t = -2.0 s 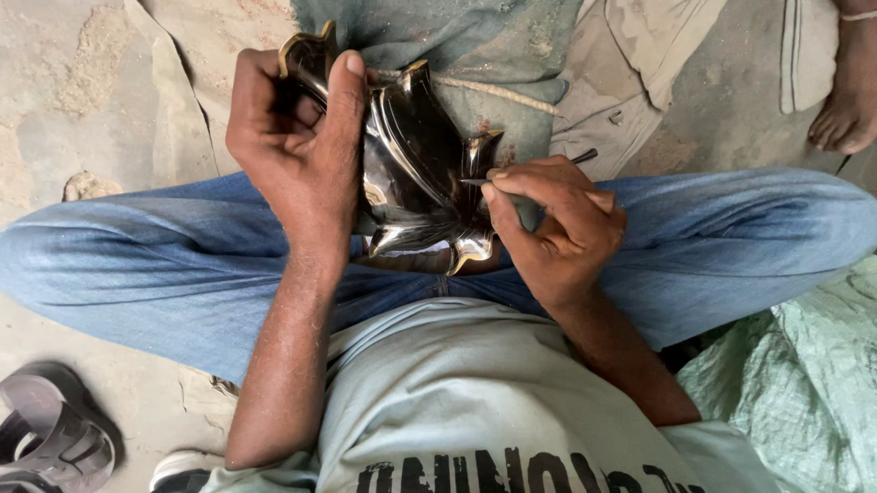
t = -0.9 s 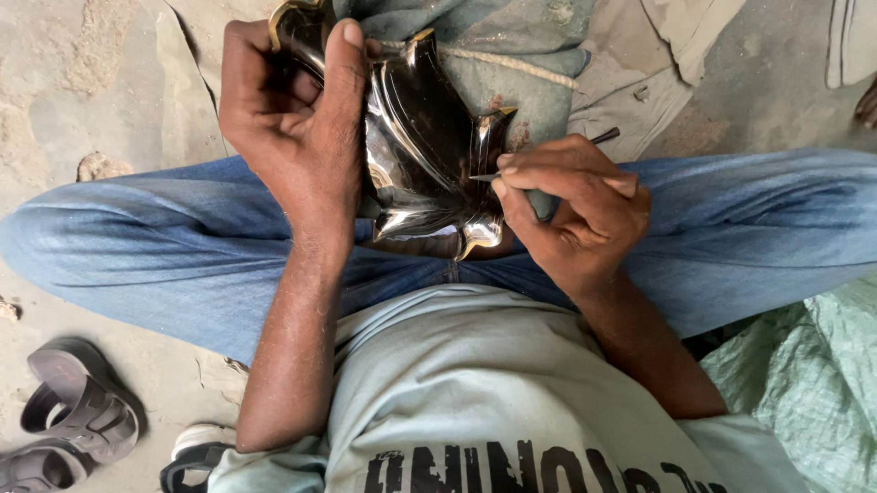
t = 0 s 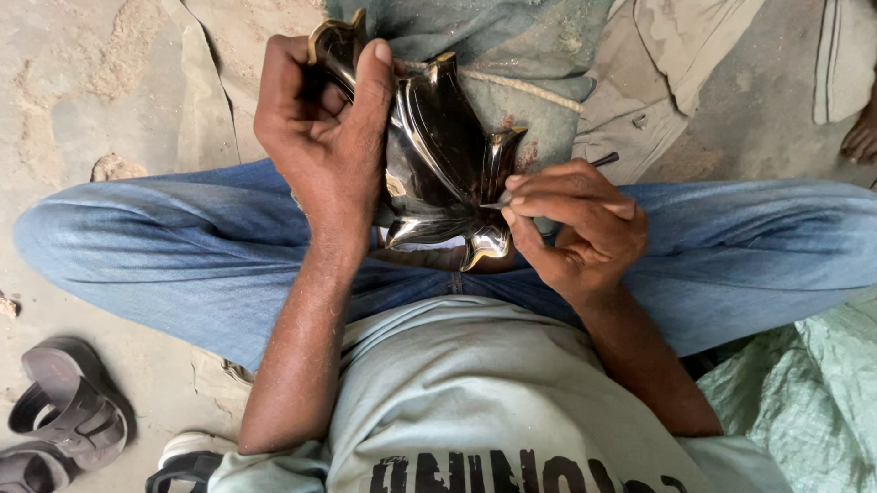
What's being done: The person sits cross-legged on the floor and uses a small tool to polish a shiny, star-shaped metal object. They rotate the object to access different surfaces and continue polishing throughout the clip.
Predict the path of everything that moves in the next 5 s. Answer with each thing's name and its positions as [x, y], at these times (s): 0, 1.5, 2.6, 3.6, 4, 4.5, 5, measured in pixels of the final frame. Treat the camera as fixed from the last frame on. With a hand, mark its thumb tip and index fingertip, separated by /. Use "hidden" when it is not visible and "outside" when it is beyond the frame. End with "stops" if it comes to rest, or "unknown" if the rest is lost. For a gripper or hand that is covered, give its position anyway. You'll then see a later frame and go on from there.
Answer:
thin metal hand tool: [548, 183] [555, 139] [541, 153] [546, 172] [541, 180] [548, 177] [531, 184]
left hand: [375, 50]/[352, 77] [378, 53]/[355, 66] [375, 53]/[351, 65] [378, 48]/[361, 76] [382, 52]/[359, 73] [398, 32]/[376, 43] [407, 6]/[392, 32]
right hand: [503, 207]/[524, 205] [516, 142]/[531, 127] [510, 161]/[522, 151] [503, 189]/[522, 185] [504, 198]/[523, 195] [509, 192]/[529, 185] [491, 200]/[503, 198]

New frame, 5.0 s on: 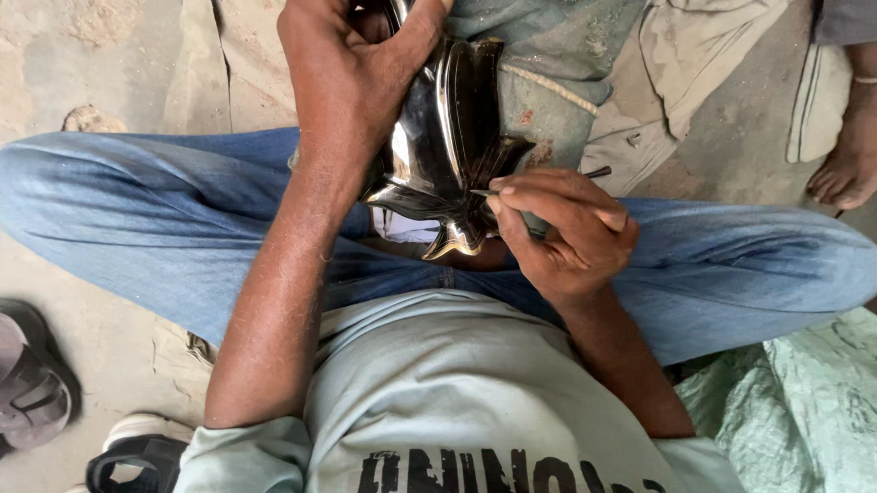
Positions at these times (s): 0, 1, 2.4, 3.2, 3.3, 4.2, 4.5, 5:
shiny star-shaped metal ornament: [438, 130] [443, 131] [462, 104] [464, 109] [466, 112] stops
thin metal hand tool: [539, 183] [529, 192] [557, 67] [551, 75] [552, 76] [554, 141] [550, 161] [549, 183]
left hand: outside/[414, 12] outside/[402, 32] outside outside outside outside outside outside
right hand: [495, 196]/[510, 194] [492, 206]/[502, 208] [509, 85]/[525, 67] [510, 87]/[523, 72] [512, 90]/[522, 74] [517, 150]/[521, 140] [514, 169]/[526, 163] [513, 191]/[524, 191]

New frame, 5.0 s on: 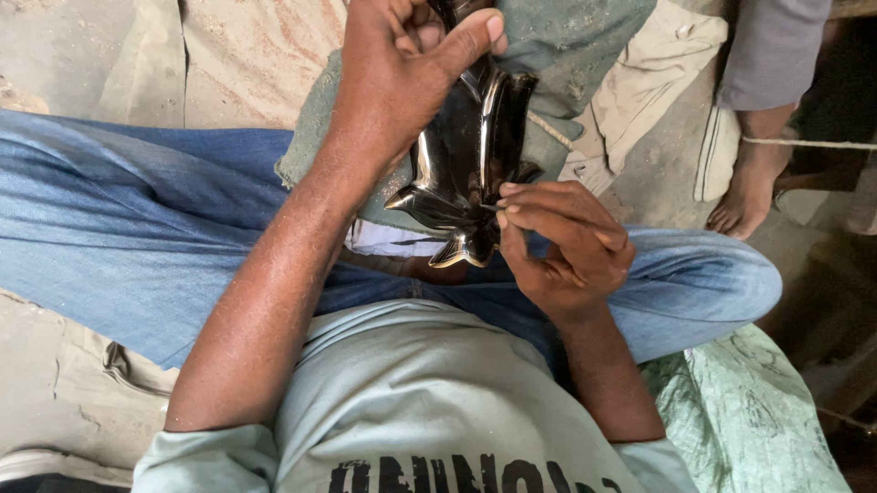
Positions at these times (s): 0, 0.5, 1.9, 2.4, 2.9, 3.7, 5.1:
thin metal hand tool: [534, 208] [535, 218] [544, 121] [539, 129] [538, 149] [533, 185] [531, 221]
left hand: [492, 21]/[486, 30] [494, 20]/[484, 41] [496, 20]/[484, 22] [496, 19]/[482, 31] [496, 22]/[491, 6] [494, 26]/[482, 39] [495, 23]/[479, 50]
right hand: [499, 212]/[513, 214] [502, 224]/[514, 222] [506, 120]/[524, 107] [503, 130]/[518, 120] [502, 152]/[513, 142] [498, 193]/[511, 185] [496, 224]/[512, 227]

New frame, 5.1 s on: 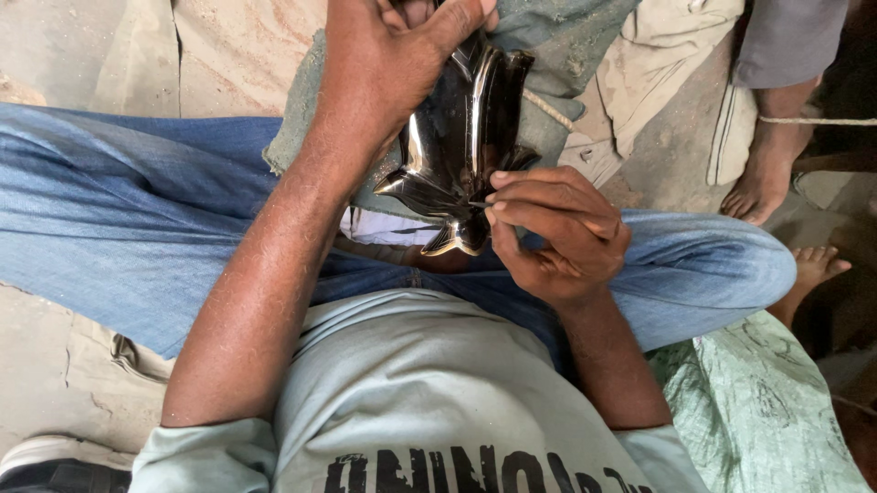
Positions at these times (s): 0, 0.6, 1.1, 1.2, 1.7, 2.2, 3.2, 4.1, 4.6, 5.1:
shiny star-shaped metal ornament: [455, 126] [453, 125] [447, 114] [407, 125] [358, 185] [389, 196] [425, 164] stops
thin metal hand tool: [523, 204] [525, 205] [588, 169] [591, 170] [544, 174] [578, 86] [555, 124] [550, 120] [551, 136] [550, 146]
left hand: outside/[468, 23] outside/[480, 13] outside [319, 33]/[311, 19] [277, 195]/[271, 187] [387, 274]/[354, 232] [411, 231]/[400, 220] [412, 233]/[401, 219] [410, 229]/[400, 225] [407, 226]/[395, 229]
right hand: [488, 208]/[503, 211] [489, 212]/[504, 212] [610, 153]/[620, 141] [612, 159]/[621, 149] [492, 170]/[511, 163] [543, 77]/[558, 70] [509, 125]/[529, 109] [506, 125]/[525, 112] [511, 136]/[526, 128] [510, 151]/[523, 147]

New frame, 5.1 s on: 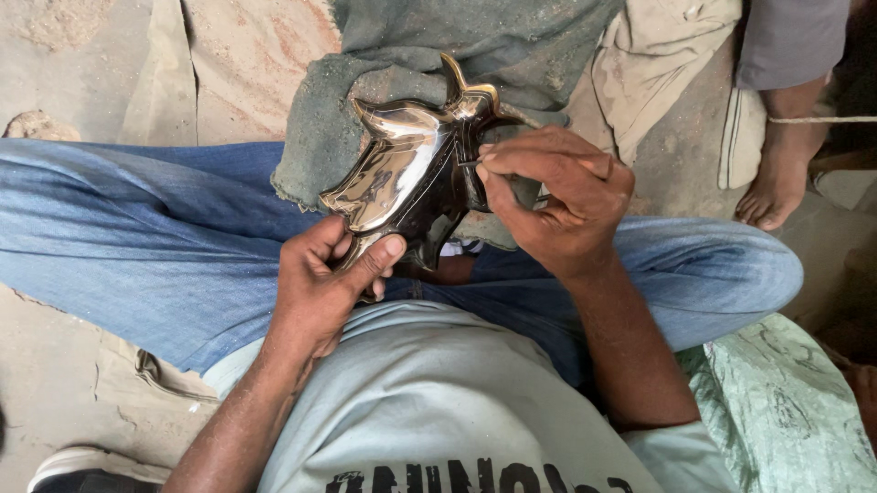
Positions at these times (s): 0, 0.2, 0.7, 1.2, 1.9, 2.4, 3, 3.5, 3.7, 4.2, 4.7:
thin metal hand tool: [521, 162] [523, 170] [527, 189] [524, 188] [523, 195] [526, 207] [519, 153] [519, 153] [516, 156] [515, 172] [518, 185]
right hand: [484, 168]/[494, 164] [486, 180]/[495, 173] [497, 196]/[525, 178] [490, 193]/[502, 187] [488, 201]/[499, 201] [488, 208]/[501, 209] [479, 159]/[492, 150] [478, 154]/[490, 147] [479, 159]/[489, 152] [480, 177]/[490, 170] [484, 195]/[493, 187]

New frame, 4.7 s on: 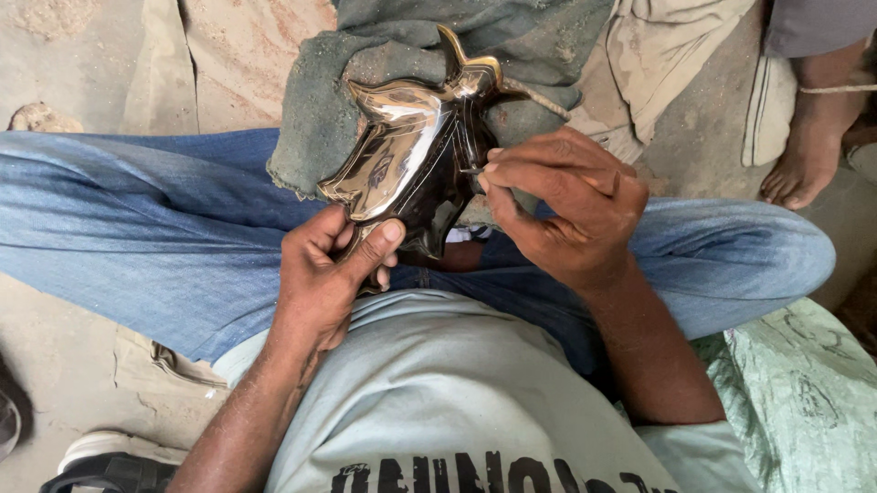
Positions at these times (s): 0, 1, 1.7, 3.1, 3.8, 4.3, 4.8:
shiny star-shaped metal ornament: [408, 159] [406, 156] [410, 156] [427, 157] [417, 157] stops
thin metal hand tool: [523, 167] [528, 194] [532, 203] [564, 166] [570, 172] [570, 173] [565, 179]
left hand: [395, 229]/[391, 223] [390, 227]/[387, 224] [393, 229]/[386, 227] [440, 259]/[446, 266] [430, 254]/[436, 263] stops
right hand: [487, 178]/[497, 170] [486, 203]/[498, 198] [506, 210]/[515, 208] [530, 173]/[546, 167] [522, 171]/[530, 162] [519, 174]/[527, 165] [508, 187]/[521, 181]

